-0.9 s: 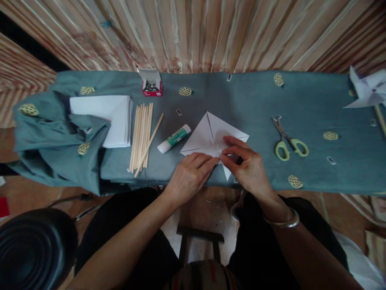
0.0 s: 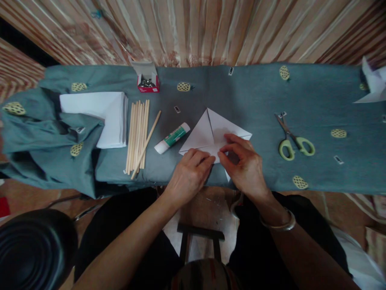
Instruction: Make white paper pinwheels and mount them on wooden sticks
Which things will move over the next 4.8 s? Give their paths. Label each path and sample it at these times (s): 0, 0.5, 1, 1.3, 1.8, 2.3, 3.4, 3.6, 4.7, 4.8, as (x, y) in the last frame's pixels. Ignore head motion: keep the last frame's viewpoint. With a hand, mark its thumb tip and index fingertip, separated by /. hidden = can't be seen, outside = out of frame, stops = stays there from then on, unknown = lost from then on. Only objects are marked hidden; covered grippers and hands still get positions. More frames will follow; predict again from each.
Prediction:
white paper pinwheel: (215, 143) (214, 144) (213, 143) (213, 143) (216, 145) (223, 148) (224, 156) stops
left hand: (212, 166)/(217, 160) (212, 165)/(216, 160) (210, 165)/(215, 161) (210, 165)/(214, 160) (211, 166)/(215, 161) (203, 162)/(212, 158) (222, 183)/(223, 181) (222, 183)/(222, 182) (222, 184)/(222, 180) (221, 184)/(223, 179)
right hand: (222, 152)/(219, 153) (224, 154)/(214, 148) (220, 158)/(208, 147) (218, 159)/(207, 146) (243, 137)/(240, 119) (249, 150)/(248, 144) (246, 181)/(239, 174) (241, 173)/(235, 173) (228, 162)/(227, 161) (228, 162)/(227, 161)

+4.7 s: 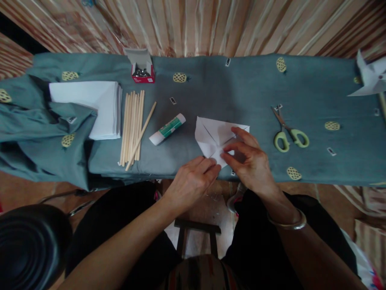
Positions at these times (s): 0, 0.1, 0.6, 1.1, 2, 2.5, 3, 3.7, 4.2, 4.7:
left hand: (217, 175)/(218, 171) (217, 175)/(218, 171) (217, 175)/(218, 170) (217, 175)/(218, 172) (218, 175)/(219, 171) (217, 173)/(219, 169) (207, 158)/(211, 156) (228, 177)/(226, 167) (222, 181)/(222, 180) (206, 163)/(210, 160)
right hand: (224, 154)/(223, 153) (224, 154)/(223, 153) (224, 154)/(222, 152) (223, 157)/(212, 149) (225, 164)/(210, 148) (244, 132)/(238, 119) (256, 139)/(250, 133) (254, 146)/(248, 147) (260, 145)/(251, 140) (243, 161)/(229, 150)

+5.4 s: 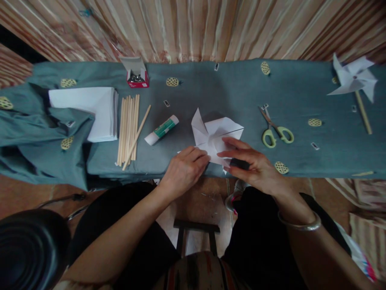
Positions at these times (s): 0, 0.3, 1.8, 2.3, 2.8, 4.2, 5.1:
right hand: (225, 167)/(218, 158) (226, 159)/(224, 159) (216, 145)/(212, 143) (216, 145)/(212, 144) (217, 146)/(210, 141) (216, 156)/(203, 142) (235, 132)/(231, 117)

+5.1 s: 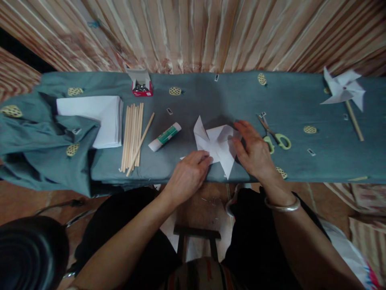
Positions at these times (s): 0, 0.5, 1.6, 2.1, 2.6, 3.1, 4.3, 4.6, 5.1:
left hand: (208, 166)/(211, 162) (197, 157)/(204, 152) (217, 174)/(218, 172) (213, 174)/(214, 172) (212, 175)/(212, 175) (211, 174)/(215, 166) (212, 174)/(215, 170) stops
right hand: (236, 139)/(231, 124) (239, 144)/(238, 133) (240, 157)/(238, 145) (242, 164)/(229, 161) (229, 168)/(224, 170) (220, 157)/(215, 157) (218, 157)/(208, 147) (218, 157)/(207, 148) (219, 158)/(208, 153)

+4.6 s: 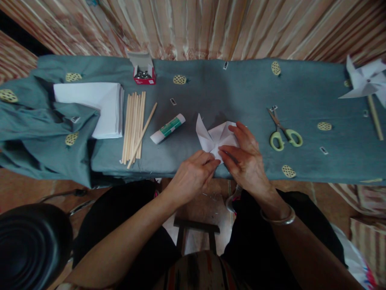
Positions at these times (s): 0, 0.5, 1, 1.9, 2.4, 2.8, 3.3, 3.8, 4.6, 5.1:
left hand: (216, 169)/(220, 165) (216, 169)/(220, 165) (216, 168)/(219, 166) (215, 164)/(217, 161) (194, 153)/(200, 151) (192, 147)/(198, 146) (192, 148)/(199, 146) (195, 150)/(200, 149) (197, 150)/(202, 148) (196, 149)/(198, 131)
right hand: (223, 152)/(212, 141) (224, 153)/(212, 148) (225, 154)/(209, 142) (222, 157)/(206, 144) (221, 158)/(205, 147) (223, 157)/(210, 149) (221, 154)/(207, 146) (222, 152)/(210, 149) (230, 148)/(216, 142) (227, 150)/(239, 126)

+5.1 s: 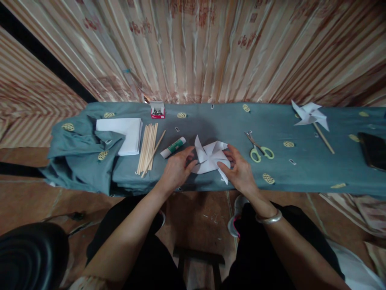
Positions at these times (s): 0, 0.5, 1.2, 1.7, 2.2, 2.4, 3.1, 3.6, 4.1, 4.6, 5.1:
white paper pinwheel: (210, 157) (211, 156) (209, 157) (209, 161) (208, 158) (208, 158) (200, 151) (151, 144) (99, 137) (95, 140) (99, 139)
left hand: (195, 161)/(196, 149) (202, 160)/(190, 136) (205, 159)/(184, 137) (206, 163)/(188, 135) (207, 161)/(190, 133) (208, 160)/(191, 135) (198, 153)/(187, 138) (148, 146)/(134, 132) (93, 140)/(76, 132) (88, 141)/(76, 133) (92, 141)/(80, 131)
right hand: (218, 162)/(226, 145) (220, 158)/(224, 146) (222, 161)/(221, 145) (211, 167)/(218, 149) (212, 166)/(225, 145) (212, 166)/(226, 144) (220, 164)/(237, 137) (202, 161)/(200, 159) (161, 117)/(160, 118) (155, 111)/(157, 113) (159, 114)/(164, 115)

